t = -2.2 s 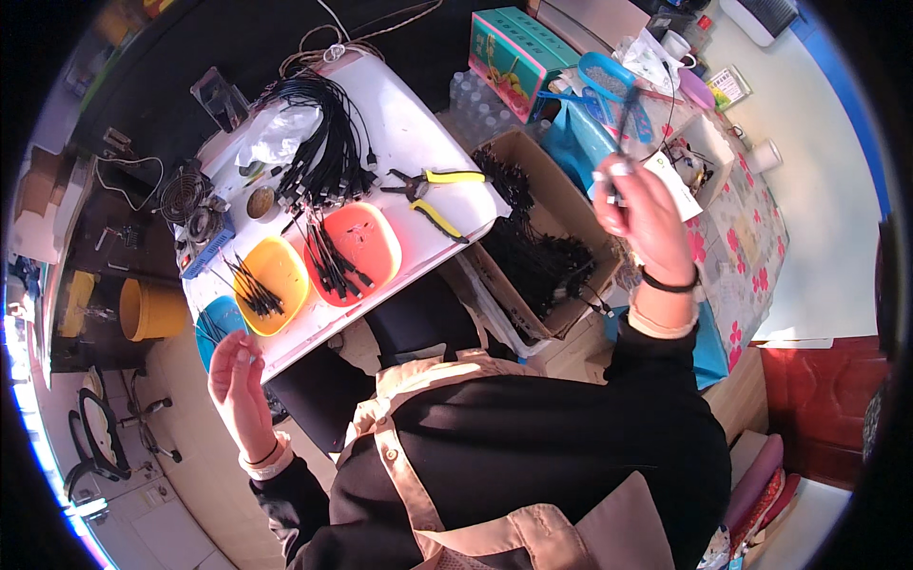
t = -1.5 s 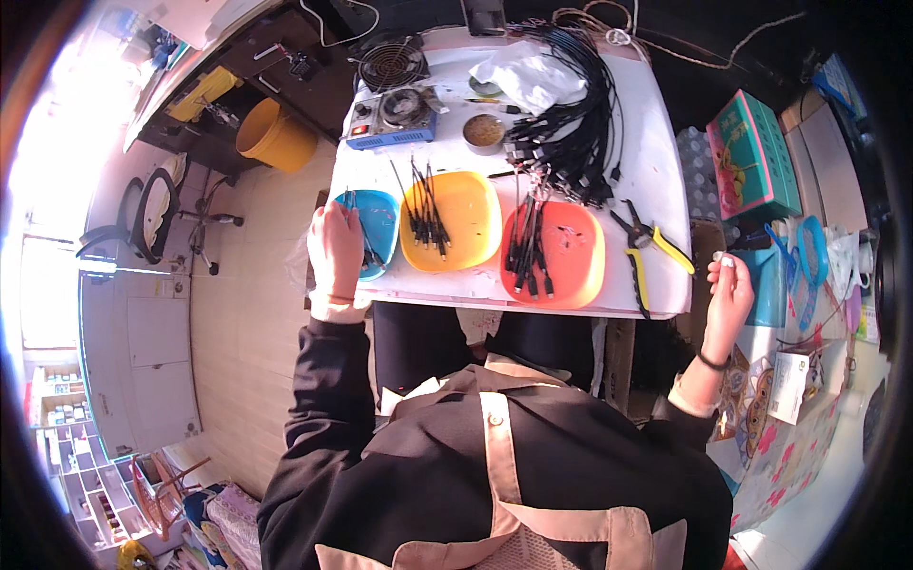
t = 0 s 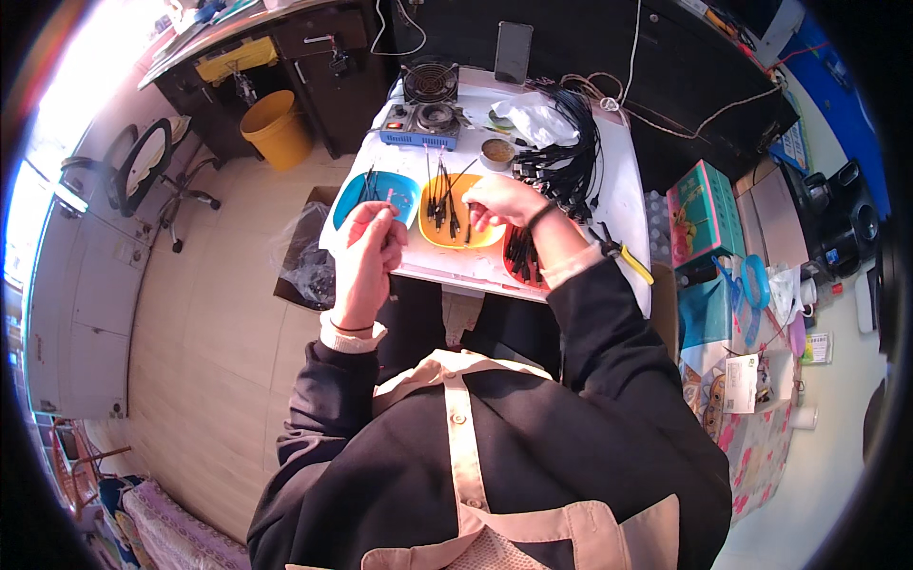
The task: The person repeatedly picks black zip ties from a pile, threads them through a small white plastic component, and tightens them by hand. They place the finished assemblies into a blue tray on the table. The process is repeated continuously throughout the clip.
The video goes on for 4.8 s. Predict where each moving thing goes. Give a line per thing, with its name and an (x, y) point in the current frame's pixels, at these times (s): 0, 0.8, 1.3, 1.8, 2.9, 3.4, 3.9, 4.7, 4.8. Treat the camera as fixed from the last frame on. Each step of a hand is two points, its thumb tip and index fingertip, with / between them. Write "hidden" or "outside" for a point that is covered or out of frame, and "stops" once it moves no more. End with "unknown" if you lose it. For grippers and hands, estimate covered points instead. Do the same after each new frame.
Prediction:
short black connector cable: (389, 228) (452, 310) (446, 323) (452, 297) (442, 359) (455, 362) (458, 332) (484, 270) (485, 271)
short black connector cable: (469, 225) (442, 325) (445, 332) (456, 282) (445, 361) (459, 365) (462, 336) (485, 270) (486, 272)
left hand: (385, 209)/(394, 210) (449, 271)/(458, 263) (458, 279)/(461, 268) (459, 278)/(462, 268) (448, 304)/(457, 297) (462, 301)/(465, 311) (453, 272)/(460, 278) (484, 272)/(490, 273) (484, 274)/(490, 275)
right hand: (462, 195)/(466, 210) (479, 279)/(482, 266) (478, 277)/(478, 268) (475, 270)/(478, 264) (471, 311)/(475, 300) (486, 292)/(475, 285) (479, 258)/(468, 257) (536, 212)/(539, 211) (533, 207)/(537, 206)

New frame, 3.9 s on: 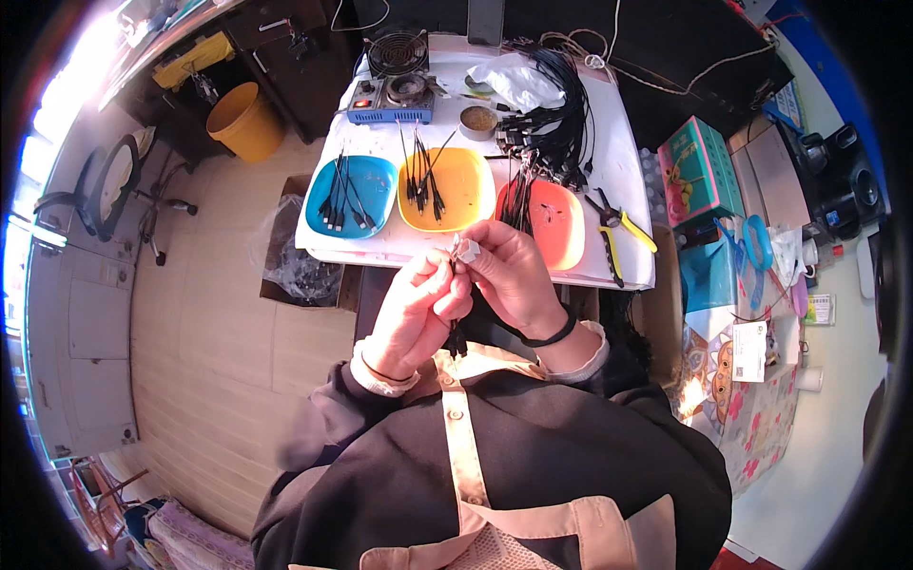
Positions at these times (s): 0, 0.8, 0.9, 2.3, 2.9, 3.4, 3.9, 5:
short black connector cable: (454, 331) (476, 254) (477, 255) (473, 254) (468, 327) (461, 302) (469, 277) (447, 306)
short black connector cable: (459, 335) (477, 254) (479, 256) (474, 253) (469, 329) (461, 306) (471, 281) (450, 310)
short black connector cable: hidden (522, 204) (519, 205) (478, 250) (472, 325) (462, 303) (467, 281) (445, 309)
long black USB cable: (592, 135) (592, 135) (592, 135) (592, 135) (592, 135) (589, 146) (605, 153) (473, 234)
left hand: (442, 264)/(451, 270) (477, 257)/(483, 256) (477, 259)/(483, 259) (471, 250)/(482, 248) (487, 271)/(505, 271) (476, 259)/(487, 266) (474, 219)/(495, 222) (440, 258)/(459, 240)
right hand: (470, 246)/(457, 246) (526, 184)/(530, 182) (523, 178)/(527, 176) (495, 244)/(495, 229) (512, 258)/(503, 254) (592, 128)/(605, 137) (599, 154)/(605, 166) (494, 211)/(499, 205)

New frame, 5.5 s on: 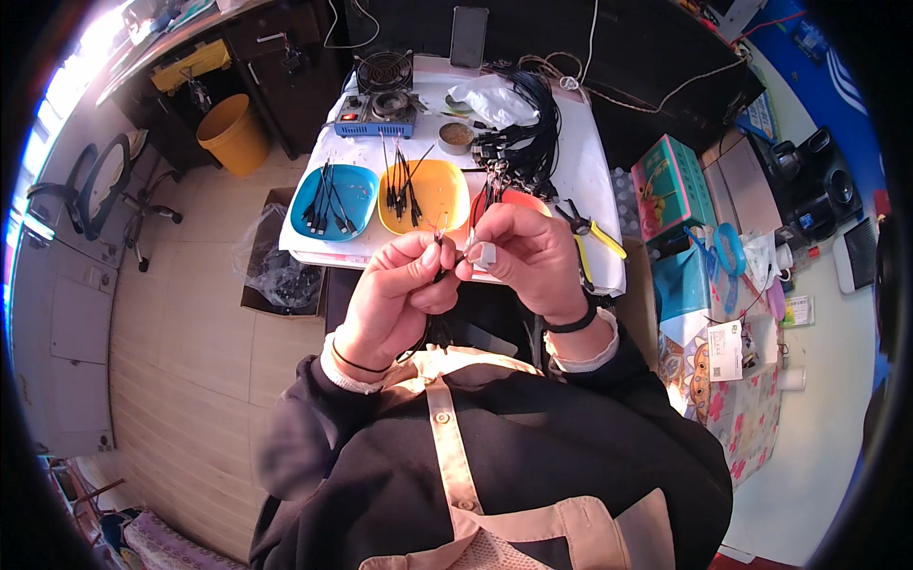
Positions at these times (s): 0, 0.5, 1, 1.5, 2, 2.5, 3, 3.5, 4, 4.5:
short black connector cable: (435, 322) (431, 320) (433, 325) (434, 330) (471, 282) (459, 288) (448, 295) (456, 308) (451, 295) (443, 303)
short black connector cable: (439, 325) (434, 321) (436, 325) (437, 330) (472, 282) (461, 288) (451, 295) (458, 308) (452, 295) (444, 303)
short black connector cable: (432, 325) (430, 321) (430, 325) (432, 330) (472, 280) (461, 286) (450, 292) (458, 306) (452, 294) (446, 302)
long black USB cable: (448, 271) (451, 262) (459, 265) (467, 271) (467, 275) (443, 284) (420, 292) (428, 314) (432, 297) (423, 310)
left hand: (430, 244)/(442, 257) (443, 259)/(463, 264) (455, 276)/(472, 277) (460, 283)/(477, 278) (466, 288)/(484, 287) (462, 286)/(472, 287) (447, 298)/(456, 308) (454, 321)/(456, 312) (444, 305)/(448, 295) (447, 316)/(448, 306)
right hand: (477, 251)/(476, 247) (471, 243)/(463, 242) (481, 246)/(469, 250) (476, 260)/(470, 257) (480, 272)/(463, 244) (457, 276)/(481, 275) (488, 296)/(488, 270) (485, 306)/(479, 294) (471, 299)/(479, 277) (474, 309)/(472, 285)

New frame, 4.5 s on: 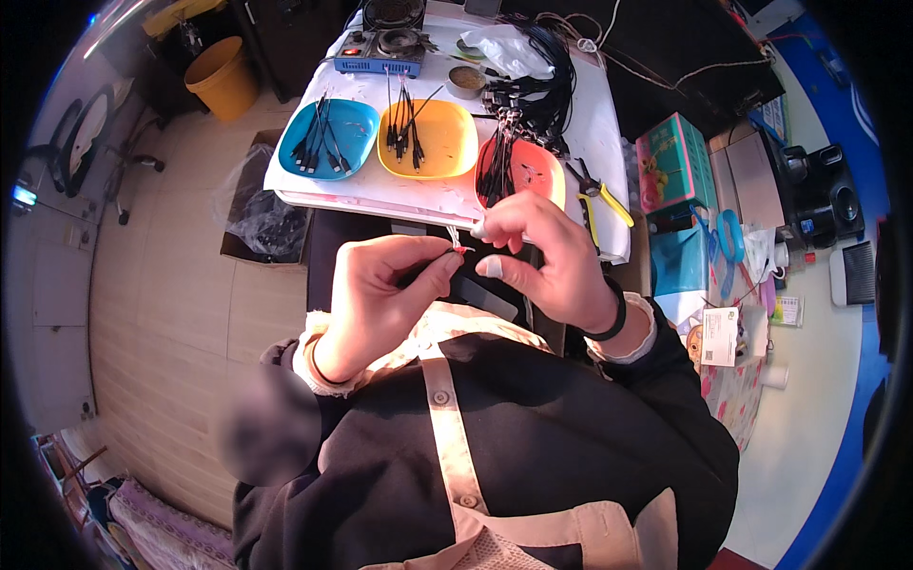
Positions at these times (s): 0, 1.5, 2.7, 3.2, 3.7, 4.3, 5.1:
short black connector cable: (451, 252) (456, 274) (434, 322) (422, 302) (458, 80) (431, 61) (402, 43)
short black connector cable: (452, 252) (457, 274) (437, 324) (425, 302) (459, 80) (432, 61) (403, 44)
short black connector cable: (454, 251) (457, 273) (429, 322) (419, 302) (459, 79) (432, 60) (404, 43)
long black USB cable: (451, 254) (456, 276) (459, 273) (460, 265) (451, 80) (367, 188) (349, 151)
left hand: (455, 267)/(456, 255) (447, 279)/(452, 271) (452, 270)/(467, 266) (454, 267)/(466, 259) (455, 85)/(454, 81) (454, 81)/(450, 80) (410, 46)/(407, 44)
right hand: (485, 261)/(486, 234) (472, 267)/(467, 264) (470, 262)/(473, 258) (471, 258)/(472, 244) (493, 221)/(476, 212) (483, 231)/(476, 216) (478, 244)/(467, 227)

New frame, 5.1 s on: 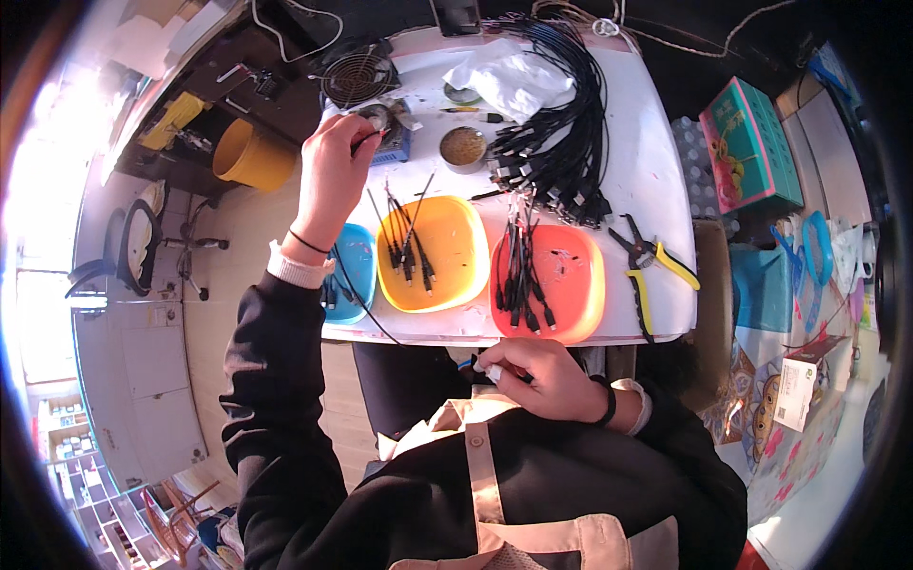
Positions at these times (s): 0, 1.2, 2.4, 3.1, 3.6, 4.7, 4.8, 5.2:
short black connector cable: (365, 140) (338, 195) hidden hidden hidden hidden hidden hidden
short black connector cable: (367, 140) (340, 194) hidden hidden hidden hidden hidden hidden
short black connector cable: (367, 138) (339, 193) hidden hidden hidden hidden hidden hidden
long black USB cable: (354, 292) (350, 327) hidden hidden hidden hidden hidden hidden
short black connector cable: hidden hidden (307, 280) (303, 265) (355, 380) (418, 459) (419, 465) (424, 474)
short black connector cable: (418, 214) (418, 214) (418, 214) (425, 203) (403, 355) (409, 487) (410, 492) (414, 502)
left hand: (375, 139)/(372, 136) (338, 209)/(338, 203) (311, 264)/(310, 264) (306, 248)/(304, 249) (332, 327)/(349, 319) (417, 413)/(435, 415) (416, 418)/(440, 423) (424, 436)/(452, 433)
right hand: (499, 377)/(484, 364) (481, 343)/(472, 332) (704, 266)/(698, 268) (412, 196)/(423, 211) (417, 331)/(426, 334) (449, 422)/(437, 411) (450, 420)/(434, 408) (447, 428)/(433, 415)

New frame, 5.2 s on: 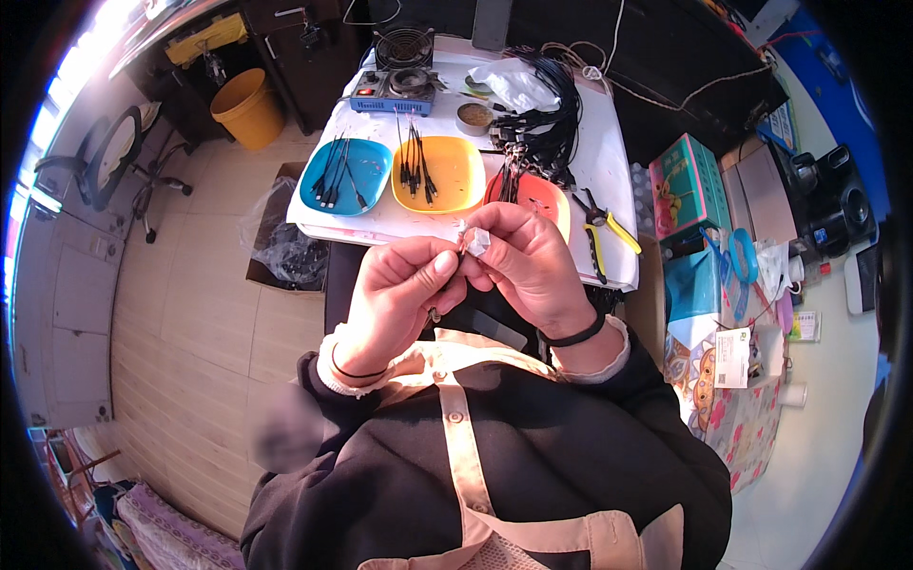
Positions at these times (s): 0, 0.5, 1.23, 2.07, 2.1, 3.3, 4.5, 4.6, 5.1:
short black connector cable: (434, 309) (452, 264) (451, 275) (471, 301) (472, 301) (445, 285) (443, 309) stops
short black connector cable: (437, 312) (459, 259) (458, 278) (477, 307) (478, 307) (450, 283) (454, 322) (458, 321) (451, 312)
short black connector cable: hidden hidden (521, 235) (496, 258) (496, 258) (449, 283) (450, 306) stops
long black USB cable: hidden hidden hidden hidden hidden (571, 149) (476, 210) (483, 221) (469, 232)
left hand: (448, 255)/(474, 256) (452, 255)/(463, 255) (461, 226)/(477, 221) (492, 253)/(509, 252) (491, 253)/(508, 251) (466, 242)/(474, 253) (440, 236)/(462, 229) (450, 241)/(472, 237) (461, 232)/(478, 223)
right hand: (478, 237)/(463, 232) (478, 229)/(465, 229) (522, 215)/(525, 220) (519, 240)/(514, 234) (519, 241)/(515, 234) (572, 142)/(577, 152) (515, 201)/(503, 179) (514, 205)/(502, 184) (488, 228)/(492, 221)

